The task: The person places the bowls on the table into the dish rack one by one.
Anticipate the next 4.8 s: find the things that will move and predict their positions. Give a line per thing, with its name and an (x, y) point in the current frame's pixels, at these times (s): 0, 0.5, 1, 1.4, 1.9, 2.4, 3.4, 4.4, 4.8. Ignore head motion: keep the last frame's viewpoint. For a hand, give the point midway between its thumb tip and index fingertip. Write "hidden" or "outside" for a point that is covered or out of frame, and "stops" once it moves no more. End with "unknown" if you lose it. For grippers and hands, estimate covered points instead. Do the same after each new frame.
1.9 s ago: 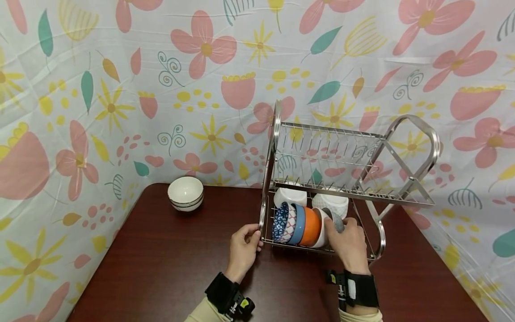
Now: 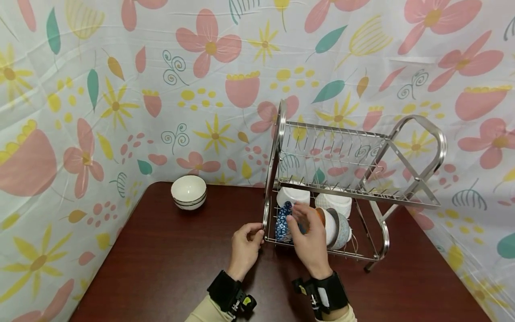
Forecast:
left hand: (271, 229) (271, 228) (270, 227) (267, 229) (246, 219) (214, 207) (183, 196) stops
right hand: (299, 212) (278, 218) (275, 222) stops

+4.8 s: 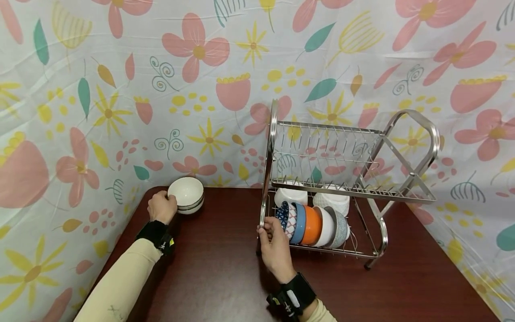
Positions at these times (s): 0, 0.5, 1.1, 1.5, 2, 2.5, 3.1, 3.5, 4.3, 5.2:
white bowl with flower print: (186, 191) (193, 194) (213, 207) (222, 216) (235, 224) (238, 225) (256, 222) (280, 217) (316, 220) (360, 214)
left hand: (177, 197) (184, 194) (204, 204) (214, 212) (225, 219) (228, 220) (239, 224) (262, 226) (270, 230) (270, 230)
right hand: (269, 225) (269, 226) (268, 225) (268, 224) (263, 224) (264, 225) (281, 217) (306, 209) (336, 211) (368, 209)

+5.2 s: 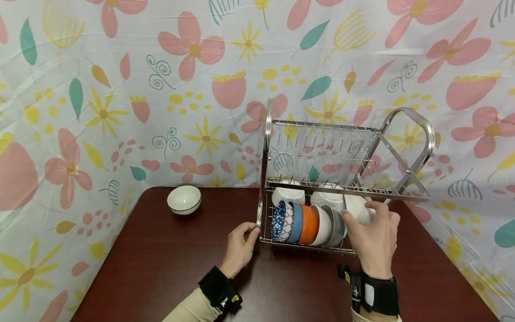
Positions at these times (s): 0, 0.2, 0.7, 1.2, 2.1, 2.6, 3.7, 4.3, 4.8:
white bowl with flower print: (356, 213) (352, 214) (346, 222) (345, 225) (345, 225) (344, 225) (347, 229) stops
right hand: (365, 208) (361, 208) (356, 215) (354, 216) (357, 216) (354, 209) (285, 211) (271, 217) (268, 219)

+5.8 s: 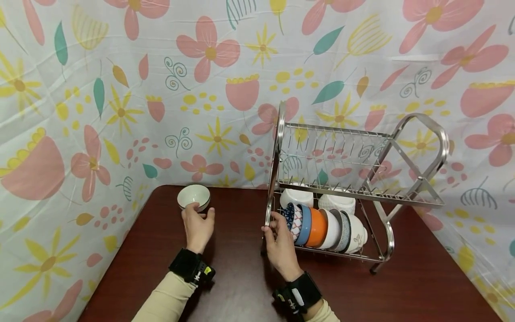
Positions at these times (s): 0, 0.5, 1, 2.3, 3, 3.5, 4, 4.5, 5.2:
white bowl with dark rim: (194, 198) (193, 198) (194, 198) (195, 203) (210, 213) (226, 218) (240, 223) (246, 225) (249, 226)
left hand: (213, 207) (194, 206) (192, 206) (194, 211) (208, 220) (222, 224) (235, 230) (240, 231) (243, 230)

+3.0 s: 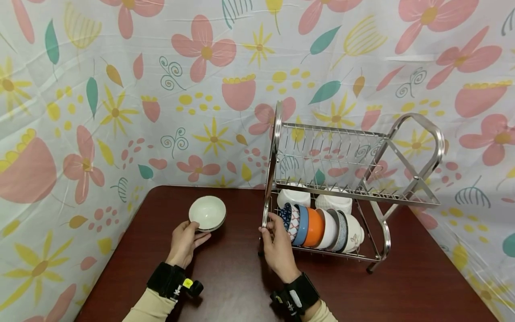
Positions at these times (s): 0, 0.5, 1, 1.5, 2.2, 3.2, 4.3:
white bowl with dark rim: (207, 214) (223, 219) (237, 224) (243, 226) (246, 227) (280, 223) (339, 223)
left hand: (204, 221) (219, 225) (232, 231) (237, 232) (241, 231) (271, 231) (273, 230)
right hand: (272, 221) (271, 221) (268, 223) (267, 224) (268, 223) (303, 219) (361, 223)

